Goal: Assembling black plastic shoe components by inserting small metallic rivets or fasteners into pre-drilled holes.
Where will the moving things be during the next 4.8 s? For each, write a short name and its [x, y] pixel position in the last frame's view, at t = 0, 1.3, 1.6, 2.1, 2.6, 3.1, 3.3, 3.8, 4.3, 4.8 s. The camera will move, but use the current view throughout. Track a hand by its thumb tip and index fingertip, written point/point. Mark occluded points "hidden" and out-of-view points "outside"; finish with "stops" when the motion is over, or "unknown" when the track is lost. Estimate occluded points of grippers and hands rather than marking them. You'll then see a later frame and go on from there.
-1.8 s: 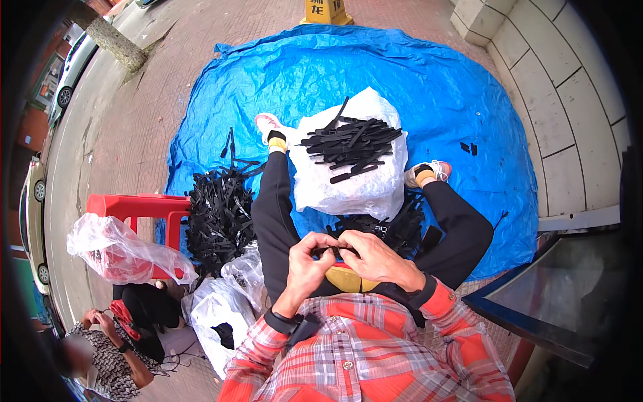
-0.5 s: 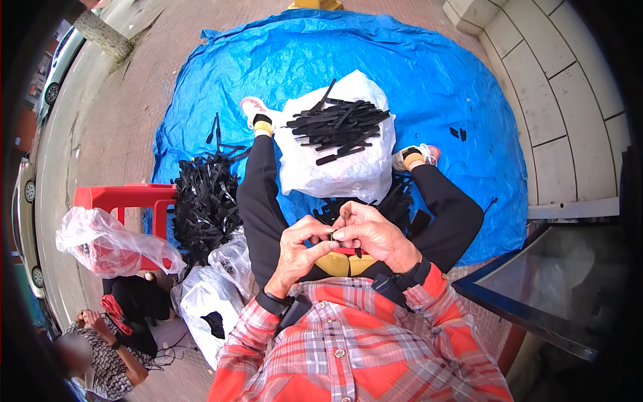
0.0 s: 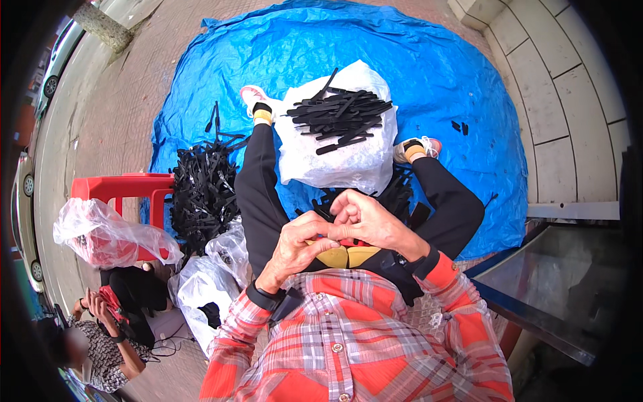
black shoe strap: [341, 145] [341, 145] [338, 154] [330, 188] [323, 216] [317, 224] [312, 227] [310, 234] [315, 218] [322, 207]
small metal buckle: hidden [311, 220] [302, 210] [300, 209] [304, 211] [303, 221] [316, 230] [317, 234] [317, 218] [321, 211]
left hand: [339, 247]/[339, 232] [311, 218]/[313, 211] [300, 210]/[299, 203] [300, 210]/[300, 198] [299, 212]/[306, 202] [302, 222]/[306, 210] [315, 232]/[317, 220] [319, 240]/[318, 228] [321, 222]/[317, 216] [320, 218]/[317, 208]
right hand: [332, 237]/[334, 217] [352, 169]/[351, 163] [334, 160]/[330, 152] [340, 198]/[340, 189] [334, 220]/[330, 213] [328, 228]/[321, 224] [323, 229]/[319, 227] [324, 232]/[324, 236] [314, 216]/[324, 212] [327, 197]/[324, 208]

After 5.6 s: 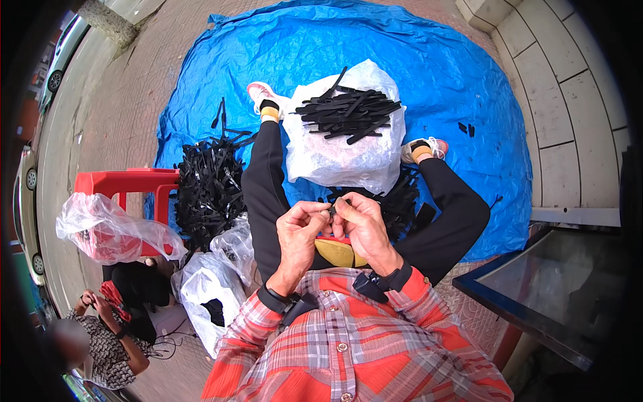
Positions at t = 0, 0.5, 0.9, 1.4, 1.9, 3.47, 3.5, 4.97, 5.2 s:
black shoe strap: [333, 210] [330, 212] [331, 207] [331, 213] [336, 216] [352, 205] [350, 205] hidden hidden
black shoe strap: hidden hidden hidden hidden hidden hidden hidden [365, 126] [371, 141]
small metal buckle: [332, 213] [332, 211] [333, 209] [338, 216] [337, 217] [359, 211] [357, 210] hidden hidden
left hand: [324, 213]/[326, 207] [330, 213]/[330, 210] [326, 212]/[332, 198] [335, 221]/[336, 207] [337, 222]/[336, 212] [233, 244]/[236, 238] [215, 248]/[218, 245] [246, 251]/[247, 249] [239, 251]/[240, 249]
right hand: [341, 200]/[337, 209] [330, 220]/[332, 213] [341, 225]/[340, 206] [342, 219]/[341, 216] [342, 208]/[334, 213] [356, 210]/[357, 217] [358, 208]/[357, 215] [366, 128]/[365, 121] [370, 140]/[373, 137]

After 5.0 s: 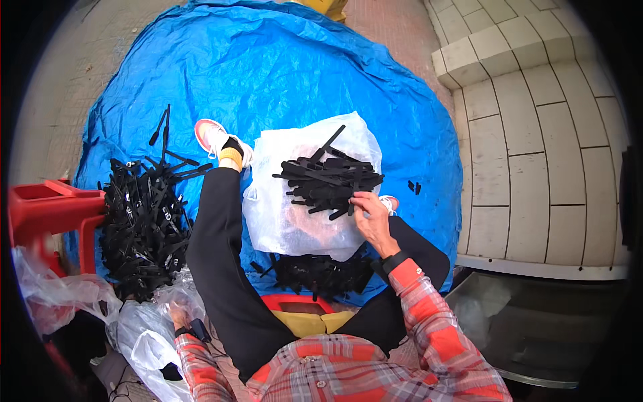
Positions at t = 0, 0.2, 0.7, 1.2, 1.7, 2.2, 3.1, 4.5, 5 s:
black shoe strap: [353, 204] [351, 216] [386, 213] [349, 288] [355, 302] [347, 314] [340, 329] [329, 337] [340, 327]
handful of small metal buckles: hidden hidden [181, 322] [267, 341] [332, 342] [322, 337] [315, 331] [310, 341] [317, 338]
left hand: [180, 296]/[181, 294] [175, 298]/[176, 296] [172, 320]/[172, 313] [253, 329]/[275, 326] [342, 326]/[350, 315] [331, 321]/[336, 311] [326, 328]/[326, 311] [327, 335]/[324, 325] [334, 331]/[330, 325]
right hand: [354, 207]/[354, 198] [351, 216]/[353, 211] [376, 226]/[370, 215] [353, 296]/[344, 280] [366, 312]/[359, 293] [357, 318]/[351, 307] [351, 332]/[339, 325] [334, 339]/[344, 335] [340, 330]/[344, 322]

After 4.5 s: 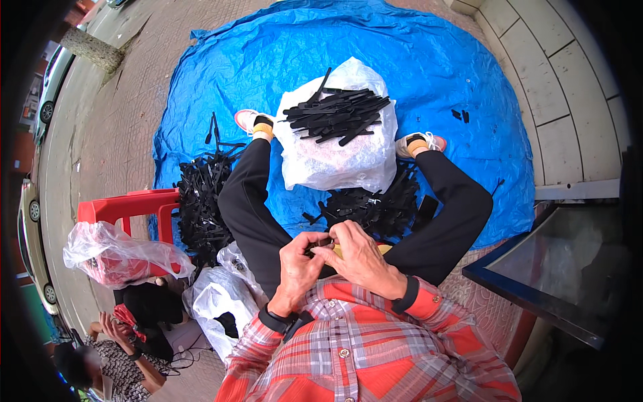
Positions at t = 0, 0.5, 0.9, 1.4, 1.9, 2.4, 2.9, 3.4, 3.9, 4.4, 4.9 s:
black shoe strap: [325, 244] [333, 232] [337, 225] [336, 227] [336, 230] [337, 232] [324, 231] [334, 230] [342, 241] [335, 248] [339, 259]
left hand: [328, 245]/[324, 234] [330, 237]/[325, 231] [328, 235]/[326, 228] [330, 233]/[330, 225] [330, 232]/[333, 228] [332, 236]/[334, 231] [327, 229]/[330, 220] [321, 240]/[326, 227] [323, 246]/[329, 238] [310, 238]/[328, 232] [327, 257]/[330, 261]
right hand: [327, 244]/[338, 241] [328, 231]/[336, 225] [338, 218]/[336, 227] [338, 221]/[337, 223] [337, 221]/[340, 228] [340, 224]/[339, 234] [336, 246]/[333, 232] [339, 249]/[337, 236] [337, 248]/[340, 237] [347, 247]/[346, 243] [350, 256]/[350, 256]

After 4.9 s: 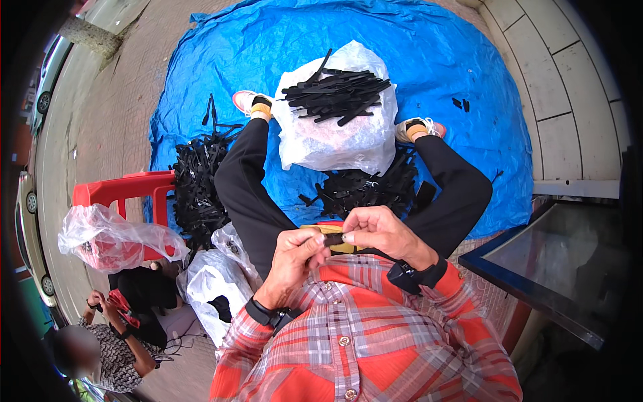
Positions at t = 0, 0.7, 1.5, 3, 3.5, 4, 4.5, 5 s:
black shoe strap: [336, 238] [320, 221] [323, 231] hidden hidden hidden hidden hidden
black shoe strap: [353, 115] [353, 115] [353, 115] [351, 105] [350, 104] [355, 179] [343, 180] [345, 188]
handful of small metal buckles: [303, 234] [300, 227] hidden [307, 224] [309, 201] [306, 224] [304, 201] [305, 201]
left hand: [323, 236]/[326, 241] [325, 226]/[323, 216] [339, 244]/[340, 227] [313, 205]/[324, 202] [307, 179]/[320, 187] [317, 199]/[326, 199] [317, 195]/[325, 190] [317, 205]/[320, 192]
right hand: [346, 235]/[346, 235] [331, 213]/[325, 214] [338, 238]/[336, 218] [359, 124]/[356, 120] [360, 117]/[359, 116] [364, 195]/[356, 182] [354, 202]/[345, 196] [353, 210]/[346, 192]

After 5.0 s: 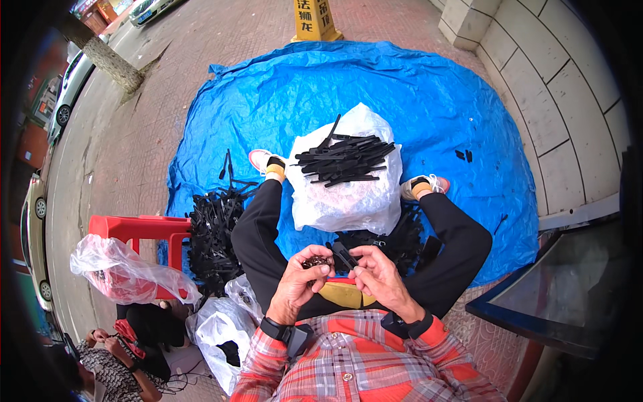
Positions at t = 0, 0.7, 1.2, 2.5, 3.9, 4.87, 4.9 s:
black shoe strap: [348, 257] [346, 268] [340, 279] [334, 263] [344, 264] stops
handful of small metal buckles: [315, 262] [313, 266] [311, 271] [309, 270] [320, 273] stops
left hand: [325, 266]/[328, 255] [328, 271]/[330, 257] [329, 279]/[331, 265] [332, 268]/[328, 260] [335, 264]/[338, 258] [341, 268]/[342, 264] [341, 268]/[342, 264]
right hand: [358, 270]/[352, 254] [357, 276]/[351, 261] [351, 283]/[343, 276] [338, 268]/[343, 254] [348, 254]/[346, 264] [347, 263]/[348, 266] [345, 265]/[348, 265]

